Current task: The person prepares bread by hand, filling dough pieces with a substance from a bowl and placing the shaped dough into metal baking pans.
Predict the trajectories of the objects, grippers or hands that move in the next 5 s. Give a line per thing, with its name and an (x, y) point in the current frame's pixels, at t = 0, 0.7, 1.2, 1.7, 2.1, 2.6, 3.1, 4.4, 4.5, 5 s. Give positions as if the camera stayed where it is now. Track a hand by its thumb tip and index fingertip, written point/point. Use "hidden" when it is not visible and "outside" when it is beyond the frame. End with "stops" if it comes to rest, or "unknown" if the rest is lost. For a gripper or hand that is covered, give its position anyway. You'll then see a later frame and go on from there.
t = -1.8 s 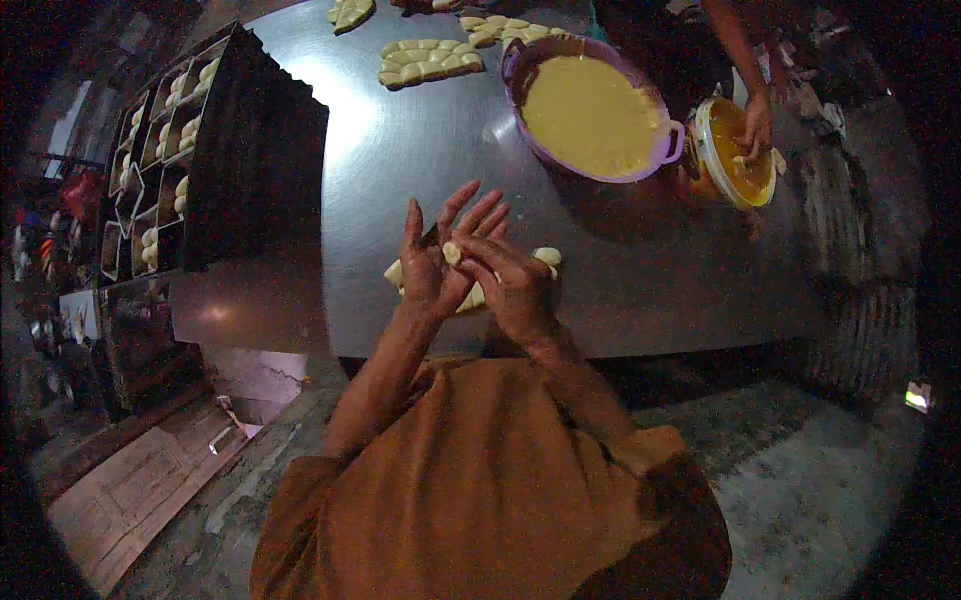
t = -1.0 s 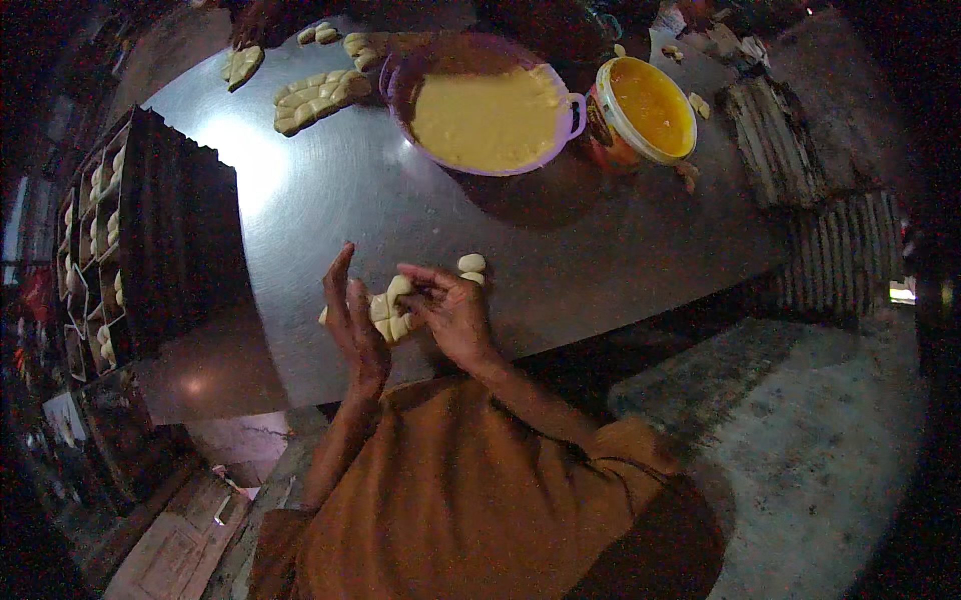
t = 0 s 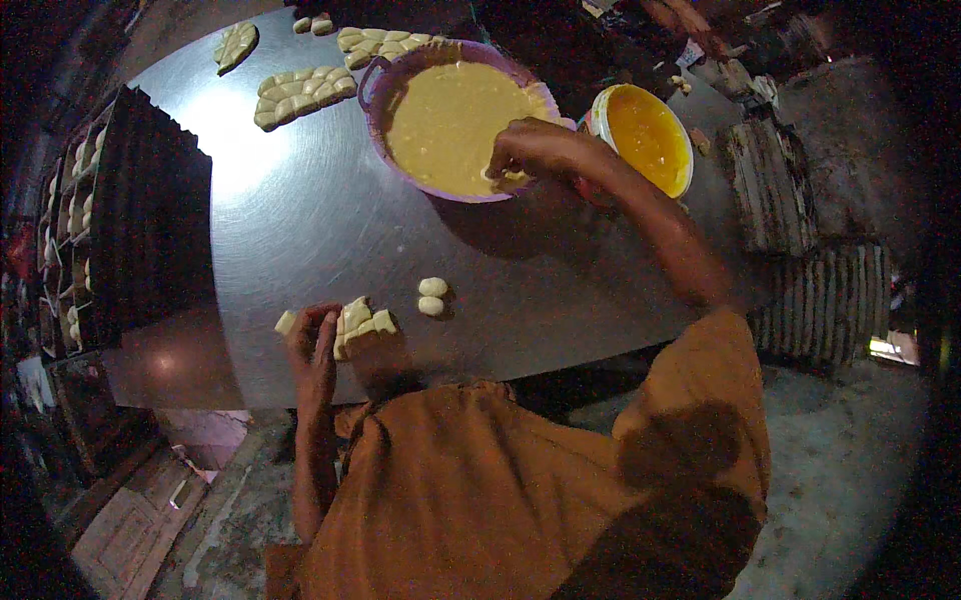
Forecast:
dough piece shaped into a filled ball: (497, 174) (509, 196) (409, 276) (356, 298) (368, 326) (352, 325) (359, 322) (413, 305) (419, 301) (440, 320)
left hand: (330, 316)/(335, 310) (366, 303)/(372, 302) (382, 294)/(405, 290) (336, 293)/(345, 286) (357, 315)/(359, 304) (338, 301)/(359, 302) (347, 319)/(357, 298) (412, 301)/(413, 298) (417, 295)/(418, 278) (415, 316)/(397, 245)
right hand: (502, 176)/(500, 169) (517, 194)/(500, 191) (428, 291)/(419, 213) (389, 324)/(372, 304) (383, 337)/(378, 300) (384, 331)/(362, 308) (373, 317)/(376, 302) (428, 300)/(425, 293) (438, 297)/(437, 291) (455, 324)/(454, 306)

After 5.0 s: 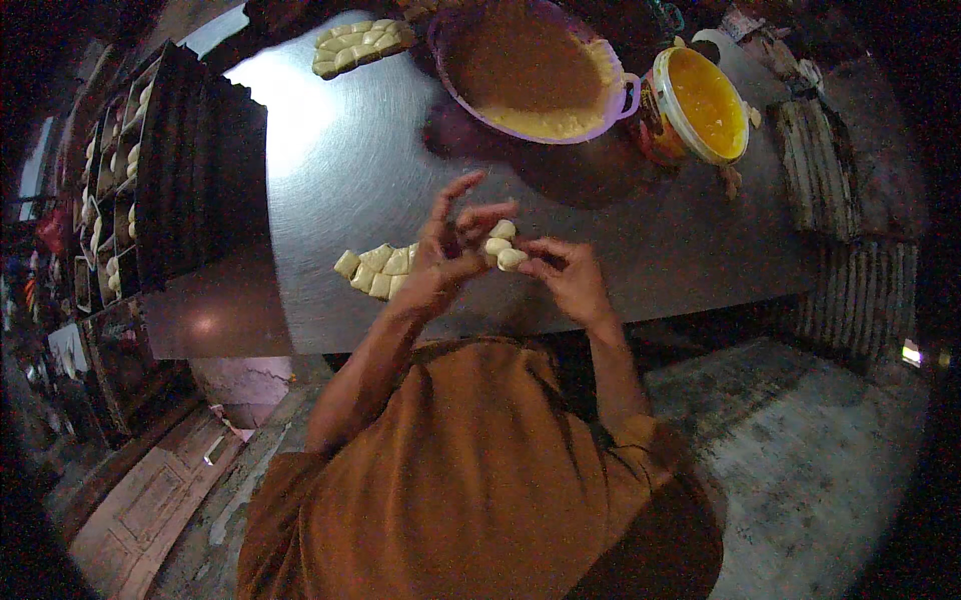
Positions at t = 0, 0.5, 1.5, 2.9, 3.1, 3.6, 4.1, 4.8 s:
dough piece shaped into a filled ball: (510, 259) (524, 255) (529, 247) stops
dough piece shaped into a filled ball: (347, 264) (354, 262) hidden (739, 155) (710, 153) (555, 218) (462, 227) (436, 255)
left hand: (491, 248)/(473, 179) (352, 264)/(341, 247) (519, 275)/(515, 259) (469, 234)/(469, 234) (506, 232)/(513, 232) (514, 224)/(535, 226) (460, 235)/(449, 223) (426, 235)/(442, 232)
right hand: (525, 266)/(524, 247) (523, 262)/(529, 244) (476, 296)/(466, 276) (733, 156)/(720, 149) (715, 164)/(693, 132) (573, 233)/(567, 165) (491, 261)/(472, 241) (453, 270)/(440, 236)

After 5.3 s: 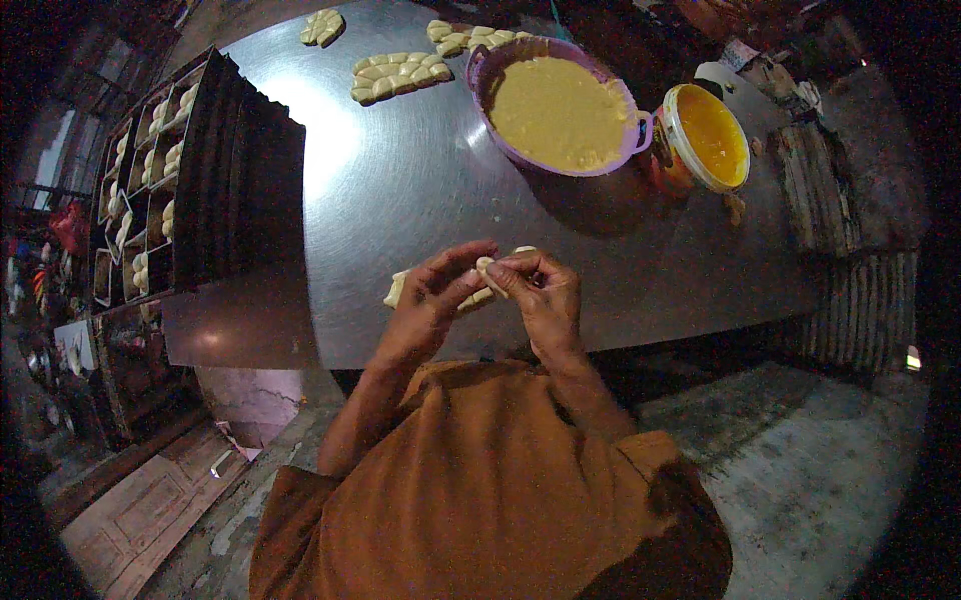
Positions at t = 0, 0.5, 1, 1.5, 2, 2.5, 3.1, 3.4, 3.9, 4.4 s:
dough piece shaped into a filled ball: (488, 271) (493, 278) (528, 262) (544, 262) (544, 252) (548, 268) (554, 290) (543, 288) (531, 283) (523, 290)
left hand: (481, 275)/(486, 253) (482, 276)/(488, 269) (523, 244)/(520, 243) (543, 254)/(540, 204) (534, 263)/(543, 249) (534, 264)/(539, 253) (530, 278)/(533, 277) (524, 286)/(526, 277) (528, 289)/(530, 269) (518, 282)/(521, 277)
right hand: (495, 272)/(498, 262) (494, 281)/(496, 262) (538, 252)/(536, 256) (547, 268)/(543, 253) (558, 269)/(558, 252) (547, 285)/(547, 264) (548, 304)/(565, 283) (536, 309)/(565, 271) (542, 291)/(547, 285) (528, 309)/(527, 294)

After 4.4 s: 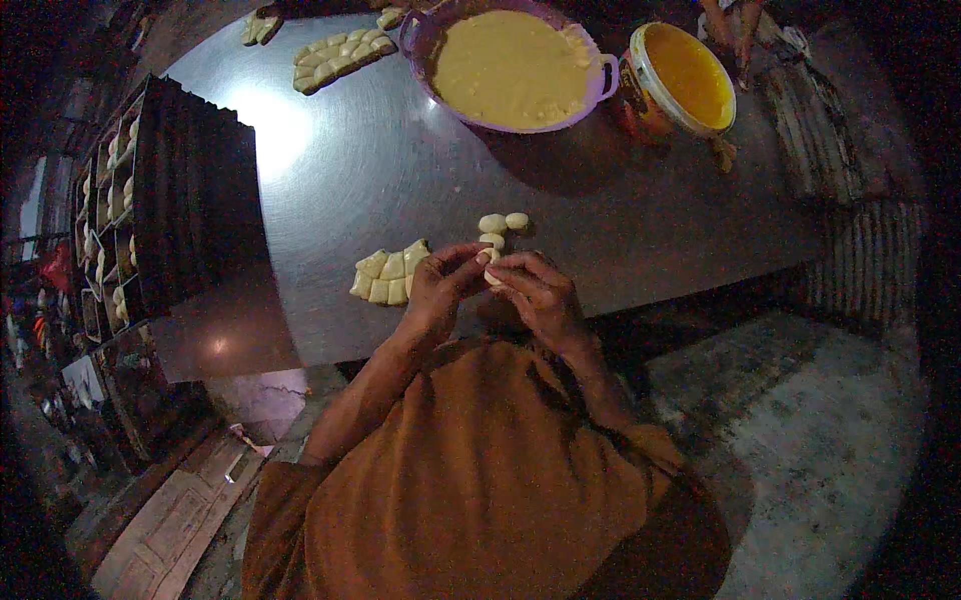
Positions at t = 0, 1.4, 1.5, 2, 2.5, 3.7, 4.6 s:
dough piece shaped into a filled ball: (517, 220) (517, 220) (517, 220) (516, 220) (513, 226) (296, 192) hidden
dough piece shaped into a filled ball: (491, 265) (509, 273) (522, 259) (518, 239) (519, 239) (324, 176) hidden
smooth dough ball: (493, 223) (493, 223) (493, 223) hidden hidden (296, 192) hidden
smooth dough ball: (491, 240) (491, 240) (491, 240) (492, 240) (493, 240) (316, 180) hidden
left hand: (484, 257)/(489, 250) (501, 279)/(496, 236) (496, 267)/(495, 224) (493, 242)/(492, 213) (486, 239)/(493, 214) (282, 326)/(278, 319) (284, 325)/(273, 319)
right hand: (498, 285)/(494, 270) (517, 274)/(512, 261) (526, 259)/(522, 249) (508, 249)/(514, 209) (517, 254)/(511, 214) (307, 188)/(331, 177) (109, 319)/(99, 319)

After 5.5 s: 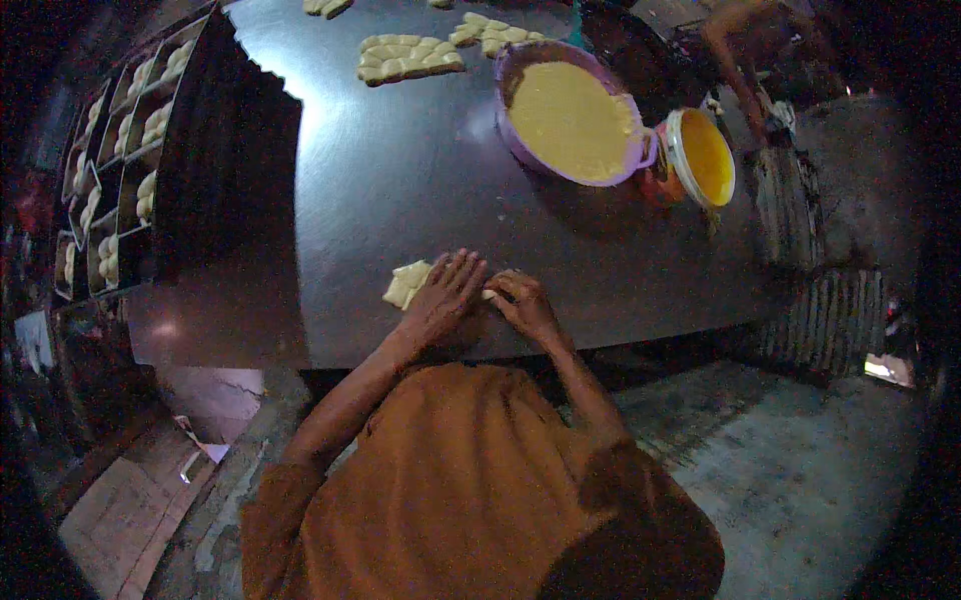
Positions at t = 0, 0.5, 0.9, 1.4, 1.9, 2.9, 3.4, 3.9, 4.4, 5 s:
dough piece shaped into a filled ball: (490, 294) (515, 288) (502, 273) (523, 276) (599, 236) (692, 187) (683, 192) (610, 219) (528, 263) (505, 290)
left hand: (469, 299)/(478, 267) (530, 264)/(532, 241) (515, 231)/(538, 210) (536, 229)/(532, 213) (633, 296)/(633, 281) (506, 274)/(505, 275) (531, 273)/(529, 273) (578, 271)/(586, 269) (506, 261)/(526, 263) (518, 293)/(515, 283)
right hand: (497, 298)/(493, 277) (541, 305)/(542, 284) (520, 291)/(523, 268) (552, 278)/(545, 263) (574, 280)/(571, 261) (713, 196)/(708, 188) (706, 193)/(694, 190) (656, 245)/(647, 190) (568, 283)/(577, 234) (540, 299)/(539, 273)

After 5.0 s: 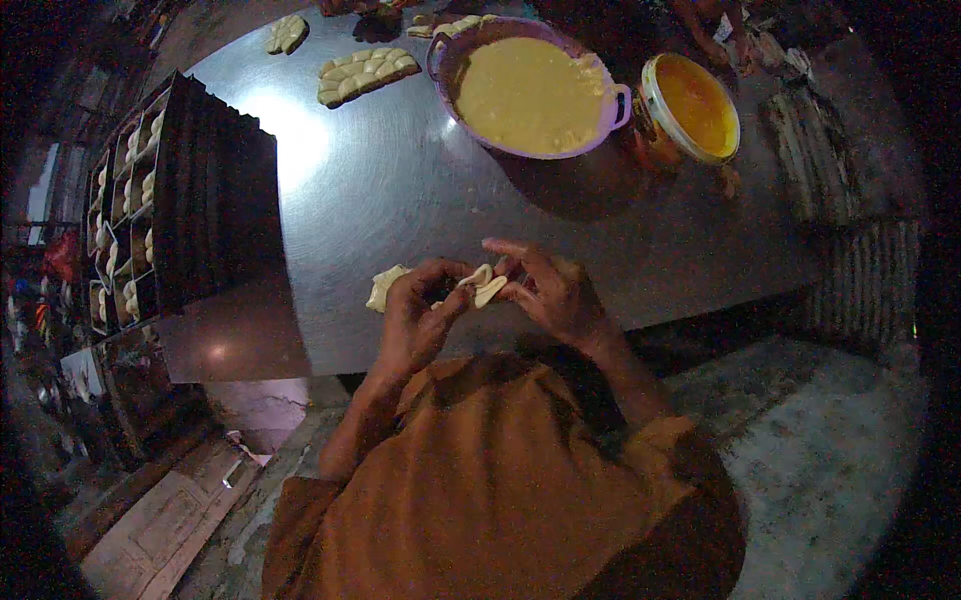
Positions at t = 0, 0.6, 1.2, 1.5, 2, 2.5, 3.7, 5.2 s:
dough piece shaped into a filled ball: (482, 285) (463, 269) (472, 270) (467, 279) (476, 289) (482, 299) (524, 250) (524, 250)
small cut dough piece: hidden hidden hidden hidden hidden hidden (450, 292) (545, 290)
left hand: (471, 288)/(471, 277) (447, 261)/(455, 256) (460, 266)/(465, 257) (458, 270)/(464, 264) (476, 300)/(472, 286) (470, 297)/(453, 267) (434, 302)/(437, 275) (570, 286)/(559, 245)
right hand: (496, 291)/(488, 264) (466, 283)/(462, 261) (485, 281)/(486, 266) (487, 295)/(470, 286) (477, 291)/(474, 272) (489, 294)/(487, 292) (454, 302)/(454, 283) (515, 260)/(508, 230)

